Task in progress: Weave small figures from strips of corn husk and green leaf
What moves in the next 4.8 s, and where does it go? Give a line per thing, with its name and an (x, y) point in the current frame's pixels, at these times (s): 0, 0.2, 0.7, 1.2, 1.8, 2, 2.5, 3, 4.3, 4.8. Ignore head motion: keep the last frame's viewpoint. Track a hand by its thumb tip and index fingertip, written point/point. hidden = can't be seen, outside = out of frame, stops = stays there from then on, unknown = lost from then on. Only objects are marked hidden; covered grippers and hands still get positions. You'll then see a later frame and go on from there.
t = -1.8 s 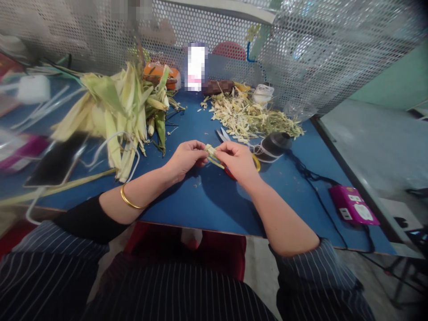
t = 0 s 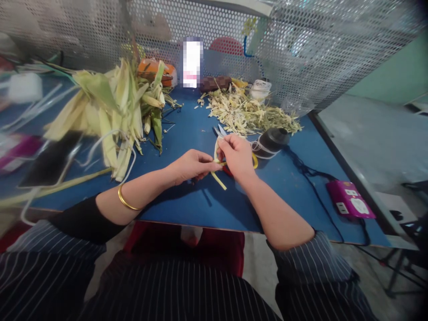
small woven corn husk figure: (217, 163) (218, 166) (210, 153) (203, 139) (203, 141) (202, 141) (205, 142) (203, 145) (209, 164) (211, 163)
left hand: (223, 167)/(210, 176) (222, 175)/(210, 181) (216, 158)/(206, 167) (211, 147)/(211, 145) (207, 145)/(206, 140) (206, 145)/(204, 139) (208, 143)/(207, 148) (206, 145)/(207, 144) (214, 163)/(211, 171) (216, 162)/(215, 170)
right hand: (221, 139)/(220, 149) (217, 141)/(219, 149) (216, 143)/(219, 148) (210, 149)/(211, 153) (204, 158)/(211, 165) (200, 162)/(207, 169) (208, 150)/(213, 160) (205, 157)/(210, 168) (210, 148)/(214, 155) (215, 143)/(216, 150)

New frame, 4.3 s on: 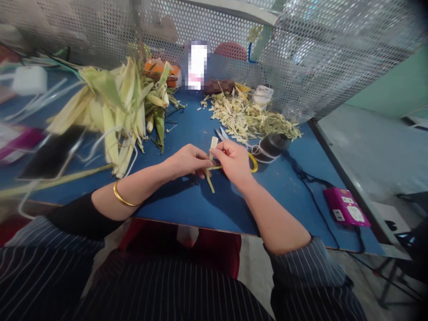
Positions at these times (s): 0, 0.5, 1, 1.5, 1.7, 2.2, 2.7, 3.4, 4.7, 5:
small woven corn husk figure: (211, 165) (212, 164) (211, 154) (206, 140) (207, 139) (208, 141) (205, 140) (203, 145) (211, 173) (208, 150)
left hand: (215, 164)/(212, 173) (217, 163)/(216, 171) (217, 154)/(214, 158) (210, 142)/(211, 142) (212, 143)/(213, 138) (211, 145)/(214, 138) (208, 144)/(207, 133) (208, 147)/(207, 145) (217, 170)/(201, 181) (209, 151)/(211, 161)
right hand: (212, 150)/(216, 157) (217, 145)/(217, 151) (218, 143)/(219, 149) (235, 136)/(233, 136) (202, 155)/(202, 162) (205, 154)/(206, 166) (203, 157)/(202, 168) (208, 154)/(210, 165) (212, 148)/(215, 155) (215, 152)/(212, 154)

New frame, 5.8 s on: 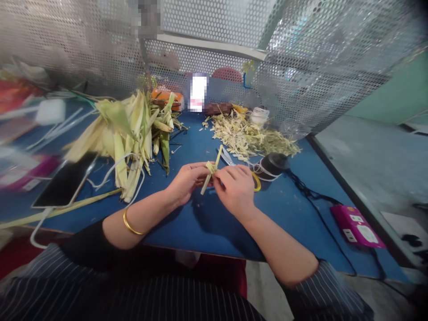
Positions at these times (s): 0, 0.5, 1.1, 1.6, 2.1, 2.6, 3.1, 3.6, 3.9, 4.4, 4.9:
small woven corn husk figure: (212, 168) (212, 169) (213, 170) (204, 163) (214, 171) (211, 168) (208, 166) (208, 167) (209, 167) (207, 165) (208, 169)
left hand: (214, 173)/(220, 165) (216, 172)/(219, 166) (218, 172)/(218, 166) (210, 164)/(210, 163) (218, 175)/(222, 176) (217, 173)/(217, 172) (215, 172)/(214, 165) (215, 171)/(213, 164) (213, 167)/(214, 164) (212, 166)/(212, 164) (214, 171)/(214, 171)
right hand: (217, 176)/(216, 180) (214, 177)/(213, 179) (218, 170)/(219, 175) (220, 175)/(209, 171) (219, 169)/(221, 172) (220, 170)/(217, 171) (220, 173)/(218, 174) (219, 172)/(216, 173) (221, 171)/(218, 172) (218, 173)/(215, 170) (224, 172)/(215, 169)

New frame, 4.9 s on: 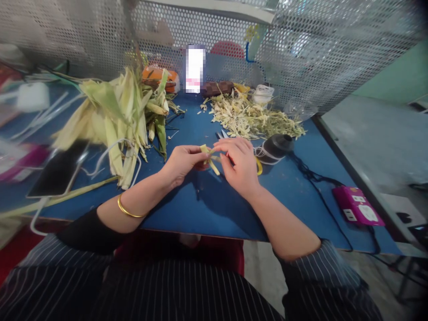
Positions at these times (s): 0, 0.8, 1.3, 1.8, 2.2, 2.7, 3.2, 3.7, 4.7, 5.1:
small woven corn husk figure: (207, 152) (215, 156) (211, 155) (212, 154) (215, 157) (215, 160) (217, 171) (219, 177) (212, 159) (213, 160)
left hand: (214, 155)/(214, 155) (218, 161)/(221, 157) (215, 157)/(208, 152) (211, 160)/(206, 155) (216, 162)/(210, 157) (216, 163)/(212, 154) (218, 172)/(218, 172) (219, 182)/(216, 185) (219, 161)/(213, 169) (219, 164)/(209, 175)
right hand: (223, 155)/(215, 152) (218, 155)/(224, 161) (216, 157)/(217, 155) (218, 152)/(219, 161) (216, 158)/(220, 166) (214, 154)/(225, 155) (215, 159)/(218, 162) (214, 160)/(220, 163) (221, 149)/(222, 154) (221, 151)/(224, 156)

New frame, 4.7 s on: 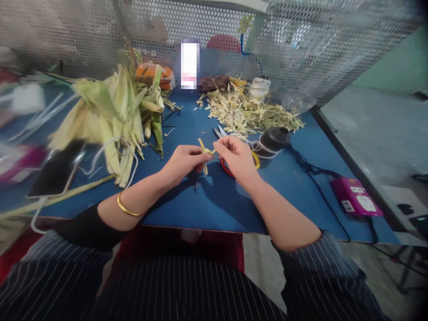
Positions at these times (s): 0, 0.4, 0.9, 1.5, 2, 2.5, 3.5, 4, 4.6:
small woven corn husk figure: (207, 154) (208, 155) (197, 138) (205, 139) (202, 139) (202, 141) (201, 143) (205, 156) (208, 166)
left hand: (214, 156)/(208, 164) (214, 159)/(204, 170) (201, 139)/(203, 140) (209, 148)/(214, 146) (207, 145)/(209, 143) (205, 144)/(207, 140) (205, 145)/(204, 145) (212, 153)/(209, 160) (215, 162)/(211, 170)
right hand: (215, 143)/(217, 149) (216, 146)/(219, 151) (206, 152)/(206, 156) (205, 153)/(207, 152) (205, 156)/(207, 158) (201, 158)/(199, 164) (209, 153)/(212, 162) (212, 147)/(214, 152) (209, 152)/(208, 154)

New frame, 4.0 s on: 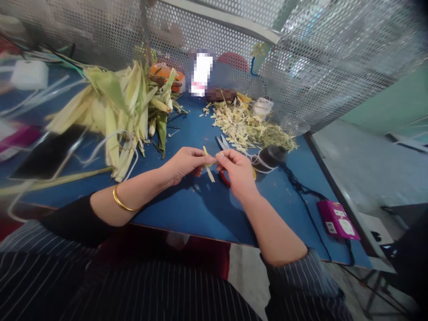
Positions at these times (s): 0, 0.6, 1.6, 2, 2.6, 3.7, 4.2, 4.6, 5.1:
small woven corn husk figure: (209, 161) (211, 172) (211, 163) (214, 168) (207, 156) (215, 172) (210, 154) (209, 153) (208, 159)
left hand: (216, 160)/(212, 166) (218, 169)/(212, 176) (217, 155)/(212, 166) (220, 170)/(212, 178) (213, 158)/(209, 165) (220, 174)/(217, 182) (214, 158)/(215, 161) (213, 156)/(212, 158) (216, 161)/(214, 164)
right hand: (217, 155)/(218, 160) (213, 158)/(211, 161) (217, 156)/(218, 159) (215, 157)/(220, 164) (210, 161)/(214, 173) (217, 155)/(217, 161) (211, 161)/(214, 171) (211, 162)/(214, 173) (217, 154)/(217, 158)

